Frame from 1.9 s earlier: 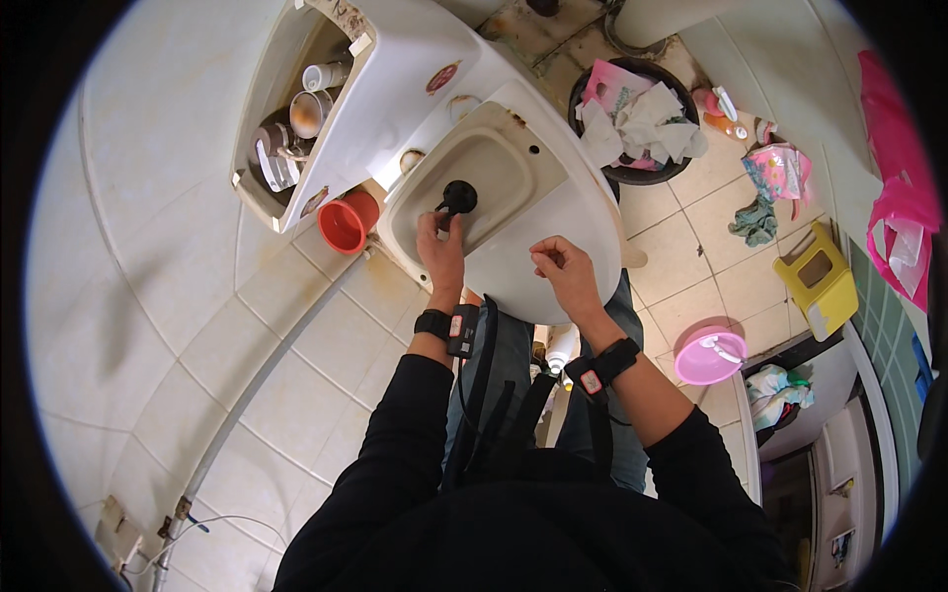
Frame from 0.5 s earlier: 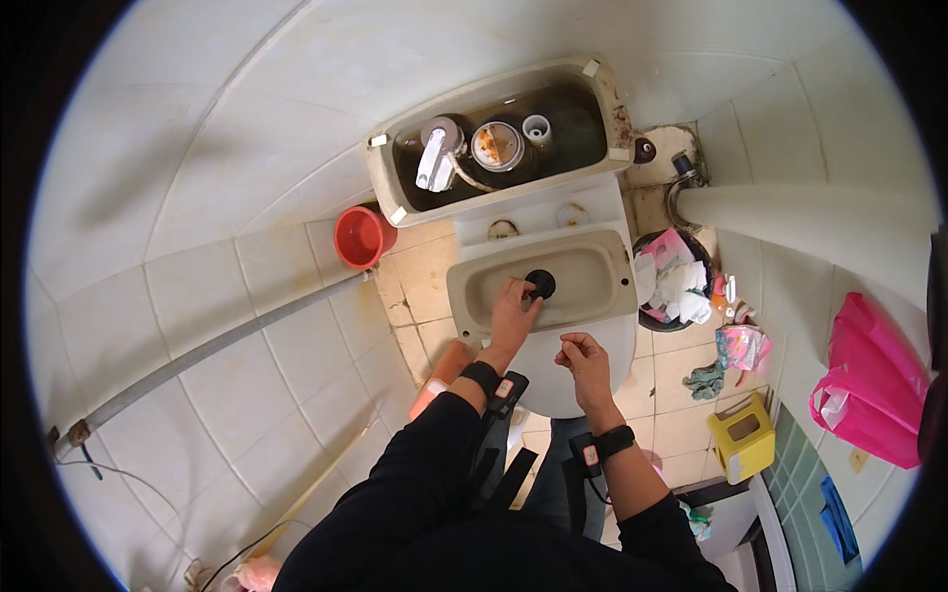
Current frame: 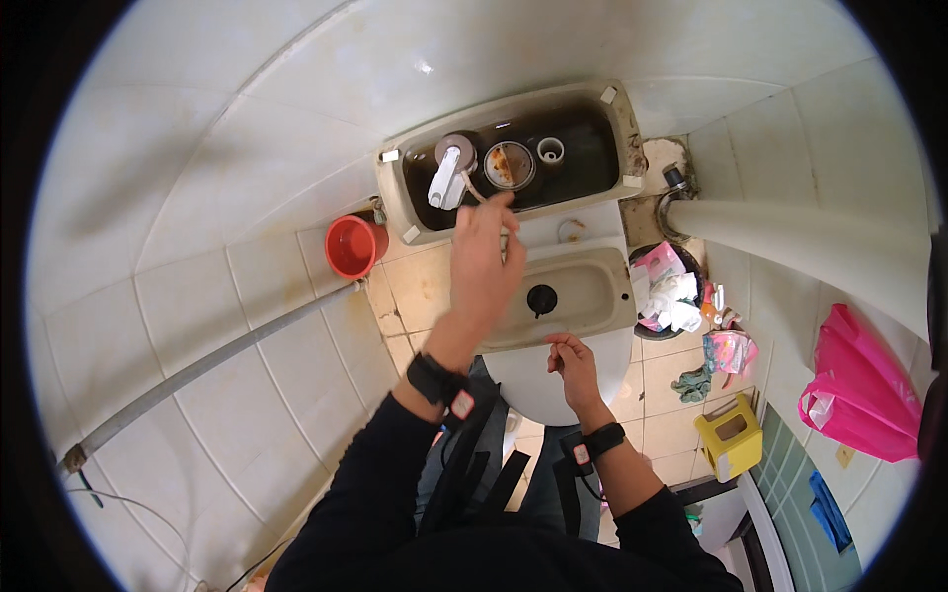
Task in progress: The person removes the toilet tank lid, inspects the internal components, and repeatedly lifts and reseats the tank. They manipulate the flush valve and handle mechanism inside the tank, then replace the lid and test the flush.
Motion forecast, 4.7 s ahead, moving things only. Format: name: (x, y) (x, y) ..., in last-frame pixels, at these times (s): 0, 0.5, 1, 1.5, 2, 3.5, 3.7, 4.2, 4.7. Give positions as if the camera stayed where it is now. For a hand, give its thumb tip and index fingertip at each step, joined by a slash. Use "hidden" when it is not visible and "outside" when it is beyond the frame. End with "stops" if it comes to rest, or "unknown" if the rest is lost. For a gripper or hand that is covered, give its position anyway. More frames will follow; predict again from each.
left hand: (510, 238)/(511, 227) (514, 192)/(509, 190) (520, 200)/(515, 194) (525, 200)/(522, 189) (525, 201)/(522, 190) (525, 192)/(523, 193) (516, 201)/(511, 198) (514, 200)/(508, 199) (508, 189)/(507, 189)

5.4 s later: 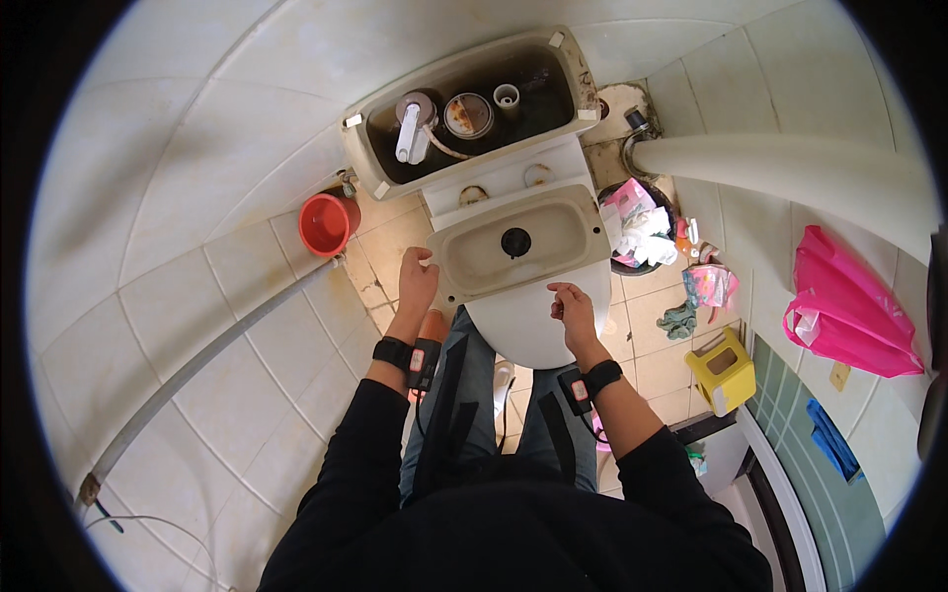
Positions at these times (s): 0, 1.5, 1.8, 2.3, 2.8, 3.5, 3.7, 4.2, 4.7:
white ceramic toilet tank lid: (517, 241) (516, 244) (523, 271) (530, 276) (526, 278) (521, 285) (520, 285) (520, 289) (521, 311)
left hand: (433, 264)/(428, 252) (418, 248)/(451, 248) (417, 265)/(450, 263) (415, 259)/(444, 257) (404, 258)/(428, 262) (410, 263)/(425, 278) (411, 265)/(425, 281) (434, 276)/(444, 281) (444, 311)/(444, 291)
right hand: (559, 289)/(548, 287) (606, 208)/(604, 227) (623, 238)/(611, 249) (641, 250)/(618, 251) (638, 246)/(616, 258) (621, 259)/(606, 277) (621, 260)/(606, 277) (616, 263)/(605, 280) (608, 286)/(591, 301)

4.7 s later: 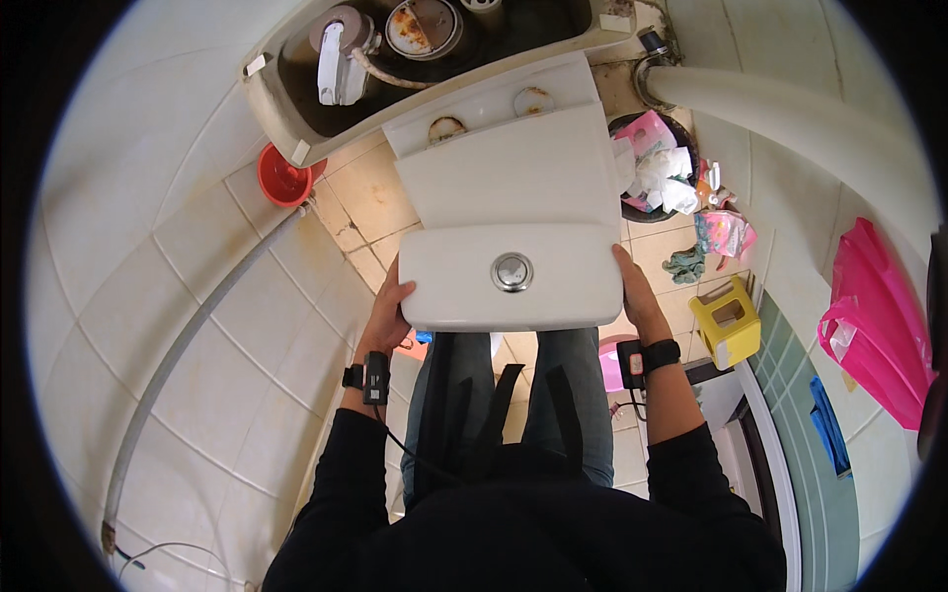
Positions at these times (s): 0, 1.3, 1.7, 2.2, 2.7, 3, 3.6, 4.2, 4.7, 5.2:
white ceramic toilet tank lid: (511, 275) (522, 273) (521, 263) (513, 222) (507, 207) (508, 210) (507, 225) (502, 218) (497, 217) (488, 218)
left hand: (414, 281)/(417, 250) (427, 271)/(423, 257) (419, 253)/(436, 254) (388, 207)/(425, 222) (382, 209)/(421, 222) (411, 243)/(418, 244) (396, 239)/(421, 240) (408, 238)/(430, 250) (378, 242)/(406, 230) (347, 250)/(386, 242)
right hand: (619, 243)/(596, 257) (621, 230)/(606, 251) (632, 219)/(608, 229) (635, 183)/(637, 226) (622, 170)/(618, 209) (611, 171)/(616, 186) (613, 191)/(633, 206) (626, 181)/(601, 137) (607, 184)/(589, 144) (594, 206)/(590, 158)

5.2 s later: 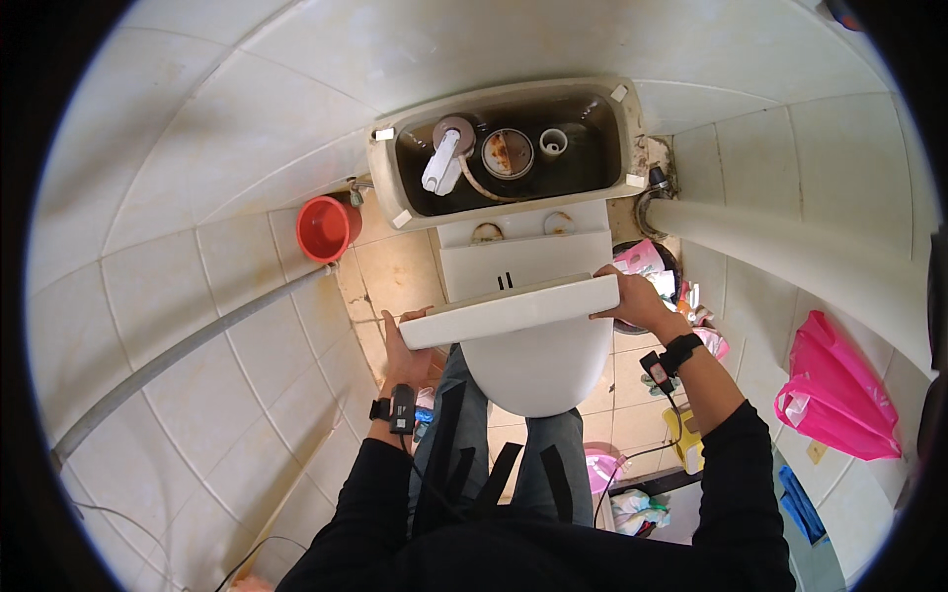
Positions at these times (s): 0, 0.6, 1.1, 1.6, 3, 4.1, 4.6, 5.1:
white ceramic toilet tank lid: (511, 311) (526, 316) (517, 157) (518, 143) stops
left hand: (383, 313)/(420, 315) (387, 311)/(394, 285) (363, 156)/(372, 150) (385, 136)/(385, 144) (404, 125)/(361, 144) (498, 172)/(524, 150) (489, 160)/(511, 140) (477, 142)/(480, 98)
right hand: (595, 312)/(597, 274) (650, 286)/(659, 304) (656, 116)/(676, 177) (634, 108)/(668, 163) (628, 105)/(672, 159) (609, 324)/(600, 324) (574, 368)/(566, 365) (597, 387)/(585, 383)

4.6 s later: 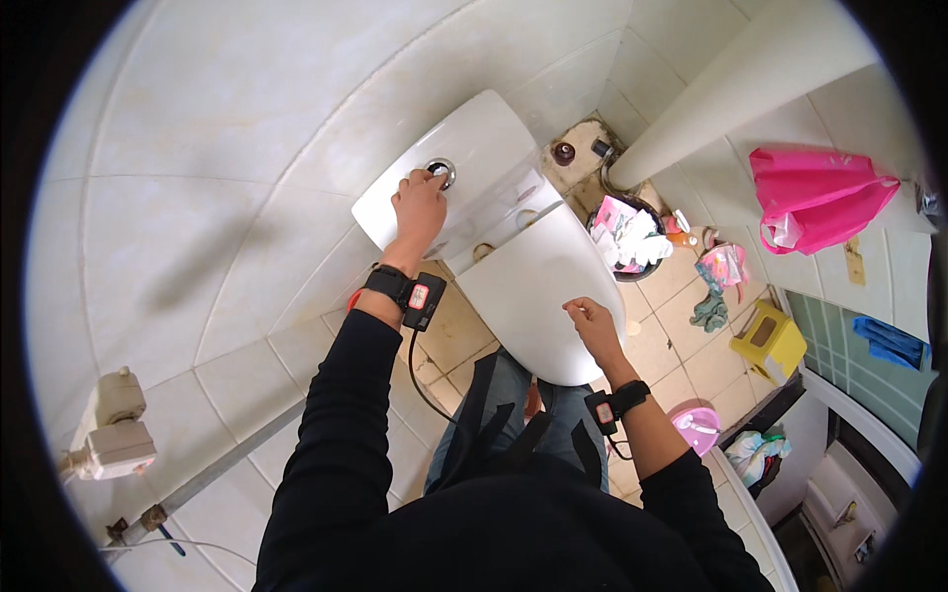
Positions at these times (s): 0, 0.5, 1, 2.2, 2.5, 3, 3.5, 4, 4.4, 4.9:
white ceramic toilet tank lid: (443, 175) (443, 175) (446, 177) (450, 179) (451, 176) (449, 169) (440, 163) (414, 178) (419, 212) (459, 276)
left hand: (435, 196)/(442, 179) (426, 190)/(414, 165) (405, 184)/(394, 156) (414, 156)/(411, 162) (410, 152)/(407, 156) (393, 146)/(406, 164) (368, 205)/(380, 223) (360, 249)/(374, 264) (376, 276)/(394, 287) (422, 311)/(455, 311)
right hand: (570, 305)/(566, 308) (602, 315)/(592, 317) (559, 284)/(552, 279) (478, 221)/(478, 214) (475, 207)/(474, 207) (441, 214)/(459, 198) (417, 230)/(448, 189) (380, 279)/(414, 206) (386, 298)/(389, 239) (479, 409)/(474, 346)

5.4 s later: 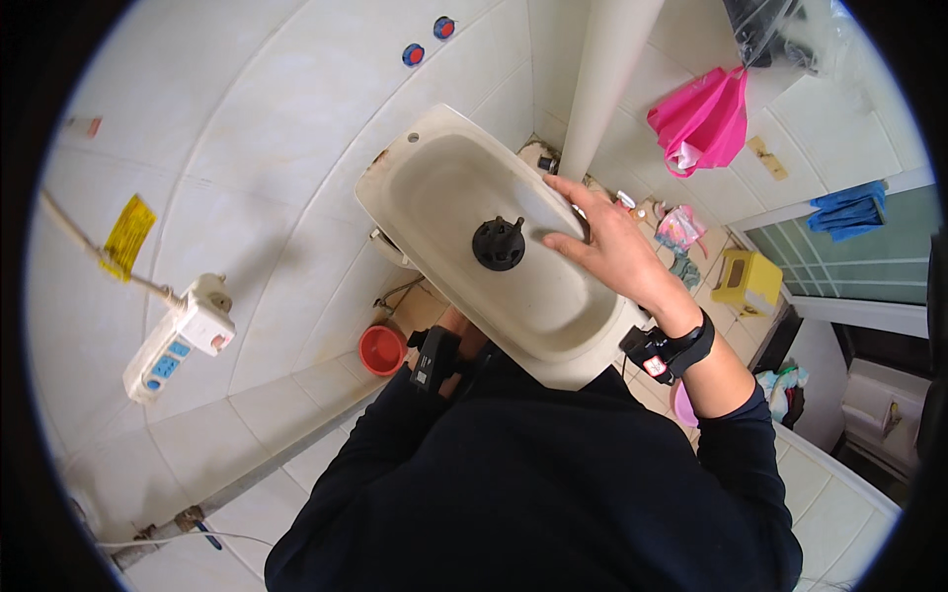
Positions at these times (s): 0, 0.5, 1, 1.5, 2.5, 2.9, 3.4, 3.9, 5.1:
white ceramic toilet tank lid: (498, 244) (493, 239) (487, 230) (474, 223) (480, 232) (480, 228) (479, 227) (476, 231) (471, 235)
left hand: (464, 263)/(493, 256) (461, 259)/(497, 247) (453, 250)/(494, 236) (452, 209)/(499, 195) (450, 211)/(500, 197) (436, 229)/(485, 217) (431, 239)/(480, 227) (427, 241)/(477, 229) (446, 204)/(503, 191)
right hand: (550, 239)/(552, 176) (548, 258)/(533, 220) (524, 240)/(514, 218) (518, 234)/(503, 206) (499, 222)/(494, 209) (499, 221)/(494, 208) (493, 244)/(482, 223) (509, 253)/(500, 235) (523, 256)/(506, 200)

